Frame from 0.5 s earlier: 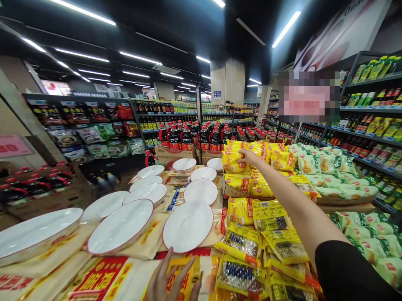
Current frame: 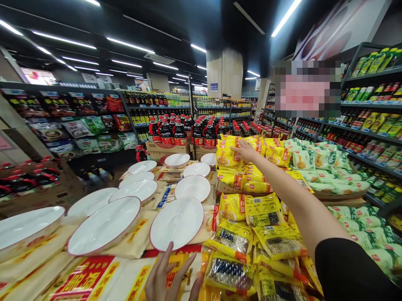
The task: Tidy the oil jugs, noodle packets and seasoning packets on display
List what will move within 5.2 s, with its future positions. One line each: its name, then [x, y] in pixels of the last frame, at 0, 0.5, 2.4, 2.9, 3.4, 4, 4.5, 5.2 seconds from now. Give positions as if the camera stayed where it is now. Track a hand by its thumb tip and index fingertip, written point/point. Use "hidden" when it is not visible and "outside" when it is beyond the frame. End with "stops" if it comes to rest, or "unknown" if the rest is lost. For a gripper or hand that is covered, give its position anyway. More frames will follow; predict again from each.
yellow noodle packet: [298, 181] [282, 178] [258, 155] [255, 156] stops
right hand: [237, 155]/[232, 148] [293, 197]/[283, 174] [249, 153]/[253, 143] outside outside outside outside outside

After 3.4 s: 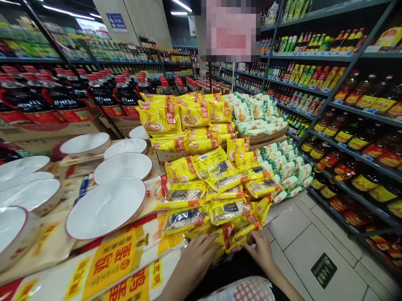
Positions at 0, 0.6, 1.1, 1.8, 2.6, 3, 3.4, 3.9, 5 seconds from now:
yellow noodle packet: [212, 164] [212, 164] [212, 164] [212, 164] [212, 164] [215, 160] [205, 152] [164, 161] hidden
yellow noodle packet: [247, 158] [247, 158] [247, 158] [247, 158] [247, 158] [247, 158] [247, 158] [237, 147] [237, 146]
left hand: [212, 250]/[219, 247] [229, 273]/[238, 264] [253, 249]/[254, 231] [255, 257]/[258, 238] [190, 226]/[199, 214] [195, 173]/[191, 156] [202, 161]/[192, 155] [173, 174]/[156, 176] unknown
right hand: [242, 242]/[249, 245] [248, 251]/[249, 244] [270, 211]/[264, 203] [276, 218]/[270, 213] [225, 158]/[209, 164] [228, 146]/[219, 145] [240, 140]/[242, 139] [241, 143]/[246, 141] [240, 147]/[235, 139]

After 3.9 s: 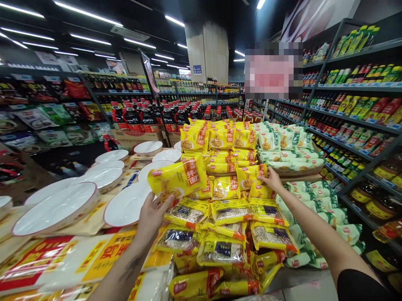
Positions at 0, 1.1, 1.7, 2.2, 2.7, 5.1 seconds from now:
yellow noodle packet: [179, 178] hidden hidden hidden [87, 269] hidden
yellow noodle packet: [204, 189] [204, 189] [204, 189] [204, 189] [204, 189] [195, 188]
yellow noodle packet: [225, 187] [225, 187] [225, 187] [222, 187] [220, 188] [208, 185]
right hand: [257, 175]/[264, 173] [255, 179]/[252, 169] [256, 182]/[256, 175] [225, 198]/[229, 182] [219, 193]/[224, 183] [198, 192]/[196, 180]

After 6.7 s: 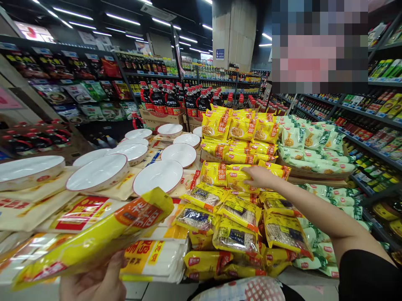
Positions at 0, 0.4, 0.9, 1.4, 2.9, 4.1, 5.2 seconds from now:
yellow noodle packet: [100, 246] [105, 242] [239, 230] [344, 227] hidden [333, 229] [335, 230]
yellow noodle packet: [241, 211] [241, 211] [241, 211] [241, 211] [241, 211] [244, 210] [245, 186]
yellow noodle packet: [205, 196] [205, 196] [205, 196] [210, 182] [212, 180] [216, 173] [216, 173]
right hand: [245, 186]/[241, 174] [244, 181]/[242, 170] [253, 245]/[240, 222] [347, 238]/[339, 226] unknown

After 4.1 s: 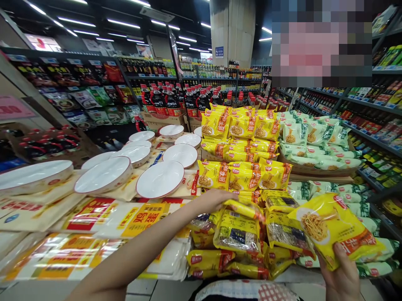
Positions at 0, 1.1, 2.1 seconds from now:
yellow noodle packet: [336, 227] [339, 228] [324, 228]
yellow noodle packet: [244, 209] [245, 185] [245, 185]
yellow noodle packet: [202, 222] [205, 216] [215, 188]
left hand: [223, 203]/[238, 200] [198, 231]/[211, 203] [225, 192]/[224, 174]
right hand: [331, 239]/[337, 225] [335, 239]/[338, 226] [321, 241]/[325, 226]

